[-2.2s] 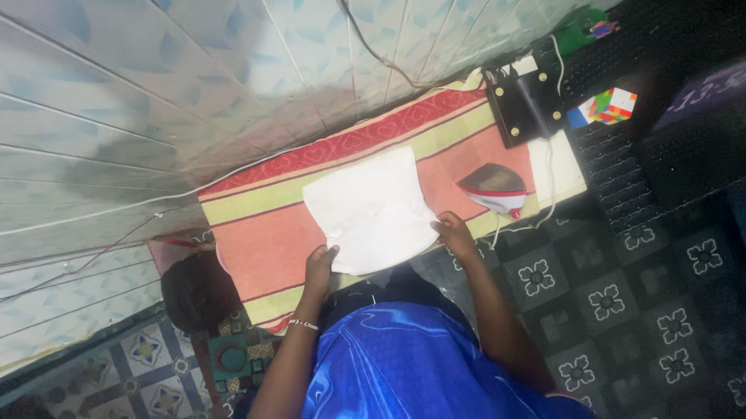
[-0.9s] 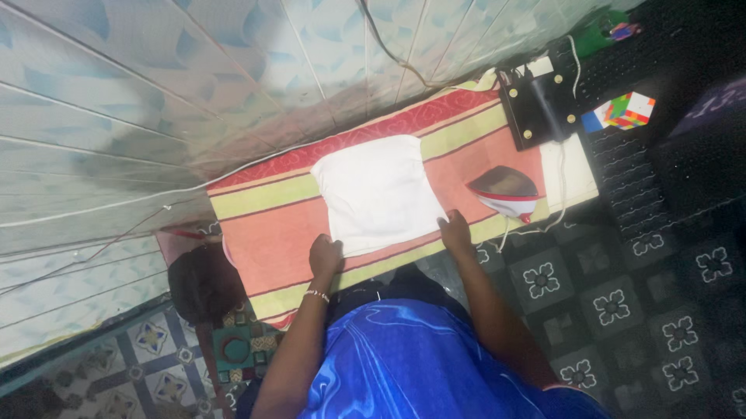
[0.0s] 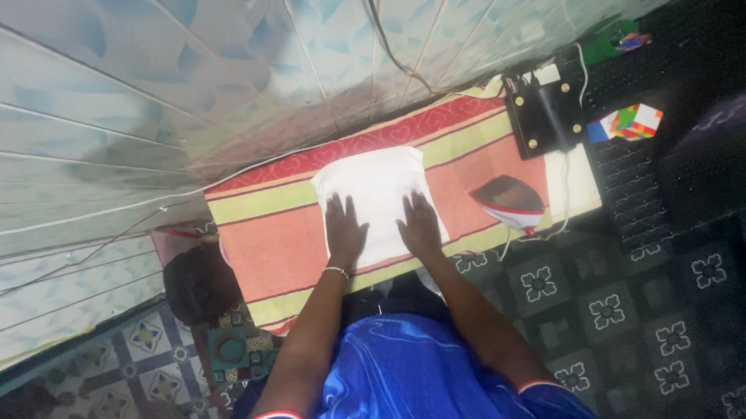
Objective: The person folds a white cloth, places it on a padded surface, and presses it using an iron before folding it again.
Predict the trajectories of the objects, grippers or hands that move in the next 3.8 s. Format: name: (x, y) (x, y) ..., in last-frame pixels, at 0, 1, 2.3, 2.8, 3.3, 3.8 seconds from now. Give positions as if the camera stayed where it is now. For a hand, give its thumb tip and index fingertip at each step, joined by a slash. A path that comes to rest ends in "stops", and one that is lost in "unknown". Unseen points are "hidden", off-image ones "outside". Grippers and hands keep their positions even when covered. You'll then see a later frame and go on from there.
red and white iron: (511, 203) (511, 203) (391, 238) (373, 257) (376, 254) (376, 261)
left hand: (366, 226)/(348, 197) (348, 241)/(342, 218) (326, 242)/(331, 216) (324, 237)/(333, 210) (341, 275)/(344, 265) (340, 275)/(347, 268)
right hand: (398, 222)/(407, 196) (464, 237)/(466, 235) (393, 240)/(396, 223) (380, 264)/(375, 246) (381, 259)/(379, 240) (382, 267)/(378, 248)

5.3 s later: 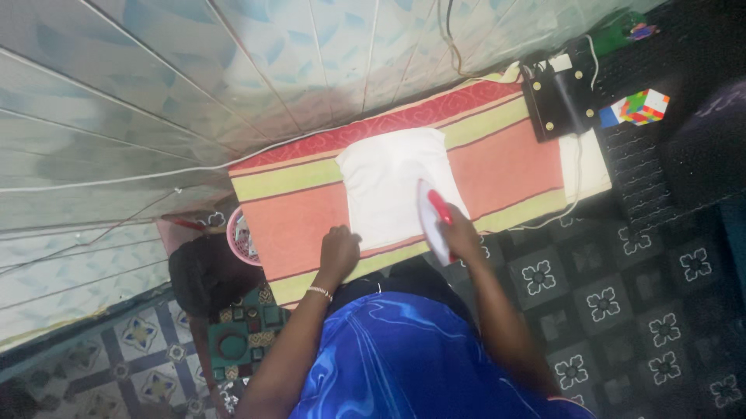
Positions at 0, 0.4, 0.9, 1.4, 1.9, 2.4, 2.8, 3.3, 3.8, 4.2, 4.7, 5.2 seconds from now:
red and white iron: (436, 219) (379, 203) (347, 154) (408, 135) (415, 146) (406, 154) (336, 158) (363, 195) (473, 177) (546, 156) (558, 152) (547, 153)
left hand: (354, 243)/(359, 239) (345, 212)/(338, 179) (321, 192)/(317, 166) (318, 192)/(316, 168) (322, 189)/(318, 163) (322, 195)/(319, 168) (329, 202)/(314, 169) (332, 198)/(320, 169) (332, 195)/(318, 167) (331, 189)/(319, 163) (330, 179)/(324, 164) (387, 232)/(382, 222)
right hand: (440, 221)/(443, 204) (386, 214)/(388, 199) (352, 175)/(355, 156) (407, 166)/(415, 154) (411, 179)/(419, 160) (409, 179)/(412, 164) (354, 178)/(353, 163) (387, 210)/(389, 193) (481, 204)/(483, 195) (519, 184)/(536, 171) (520, 188)/(536, 175) (487, 201)/(495, 198)

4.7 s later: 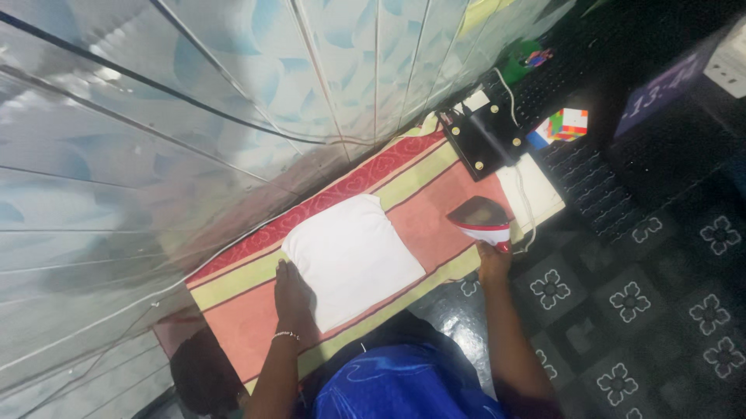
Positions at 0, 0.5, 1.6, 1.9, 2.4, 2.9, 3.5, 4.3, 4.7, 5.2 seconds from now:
white cloth cap with black lettering: (352, 258) (352, 258) (375, 256) (377, 304) (335, 293) (352, 281) (373, 310) (376, 292) (363, 284) (356, 288)
left hand: (296, 276)/(289, 262) (356, 320)/(350, 311) (369, 307)/(371, 308) (385, 351)/(392, 345) (289, 276)/(290, 273) (314, 296)/(315, 294) (345, 317)/(347, 314) (364, 306)/(370, 289) (348, 295)/(340, 295) (341, 297)/(322, 269)
right hand: (481, 242)/(493, 226) (454, 260)/(460, 255) (352, 277)/(347, 263) (339, 289)/(332, 279) (343, 290)/(340, 286) (341, 313)/(338, 301) (410, 313)/(424, 317) (397, 328)/(390, 311) (413, 291)/(419, 287) (391, 318)/(386, 308)

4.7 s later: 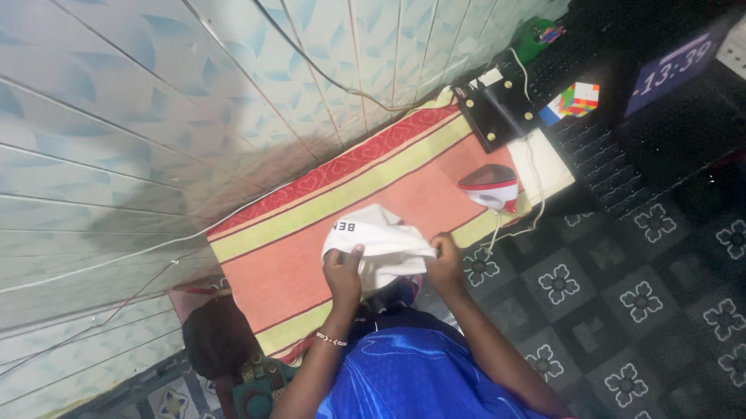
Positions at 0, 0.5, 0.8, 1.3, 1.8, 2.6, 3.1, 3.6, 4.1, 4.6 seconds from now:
white cloth cap with black lettering: (377, 246) (370, 246) (391, 267) (399, 239) (390, 264) (392, 281) (368, 202) (370, 215) (364, 216) (371, 229)
left hand: (363, 250)/(355, 251) (357, 250)/(339, 221) (346, 261)/(332, 255) (342, 252)/(333, 237) (312, 262)/(312, 243) (322, 276)/(325, 267) (295, 255)/(297, 244) (322, 286)/(319, 277) (320, 267)/(317, 271) (337, 281)/(327, 280)
right hand: (426, 251)/(432, 248) (405, 272)/(400, 263) (427, 265)/(419, 253) (459, 238)/(458, 230) (466, 242)/(457, 230) (457, 249)/(450, 252) (456, 232)/(446, 221) (435, 277)/(429, 271) (419, 246)/(428, 245) (431, 242)/(440, 246)

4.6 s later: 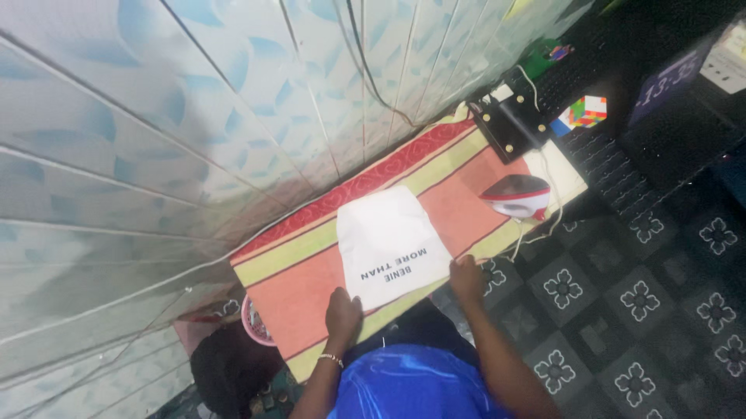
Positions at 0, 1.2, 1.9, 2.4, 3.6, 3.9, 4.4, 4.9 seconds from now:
red and white iron: (518, 197) (518, 197) (508, 192) (405, 246) (358, 232) (358, 238) (367, 258) (375, 269)
left hand: (358, 298)/(348, 297) (356, 227)/(351, 199) (367, 249)/(363, 222) (365, 273)/(360, 249) (356, 276)/(348, 258) (355, 280)/(346, 257) (357, 280)/(339, 254) (360, 297)/(353, 278)
right hand: (451, 259)/(460, 263) (453, 227)/(451, 225) (508, 195)/(518, 193) (404, 246)/(407, 243) (358, 228)/(362, 227) (356, 232)/(359, 232) (367, 257)/(372, 252) (375, 267)/(378, 258)

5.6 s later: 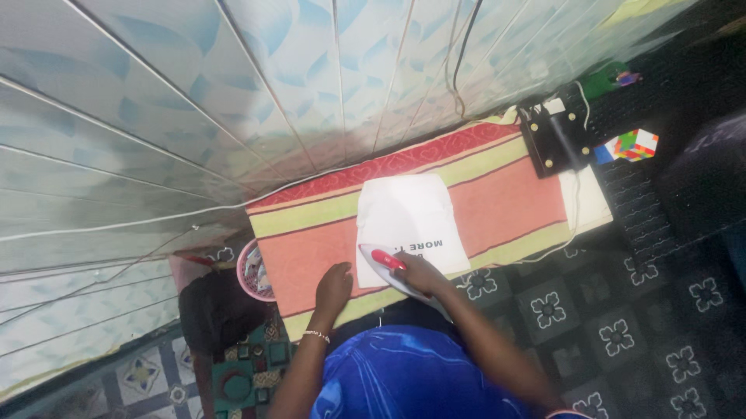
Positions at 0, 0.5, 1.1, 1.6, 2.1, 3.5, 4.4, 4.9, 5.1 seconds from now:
red and white iron: (392, 268) (391, 278) (455, 268) (419, 226) (412, 218) (431, 236) (446, 259) (417, 247) (400, 260)
left hand: (350, 275)/(349, 265) (368, 262)/(364, 261) (371, 278)/(369, 269) (375, 269)/(367, 259) (373, 266)/(365, 260) (378, 272)/(370, 261) (370, 269)/(372, 270) (361, 273)/(365, 273) (358, 272)/(360, 271)
right hand: (392, 270)/(393, 259) (392, 281)/(392, 270) (455, 260)/(460, 258) (416, 224)/(423, 217) (409, 213)/(419, 207) (431, 235)/(437, 215) (446, 259)/(456, 238) (418, 242)/(422, 221) (403, 263)/(400, 239)

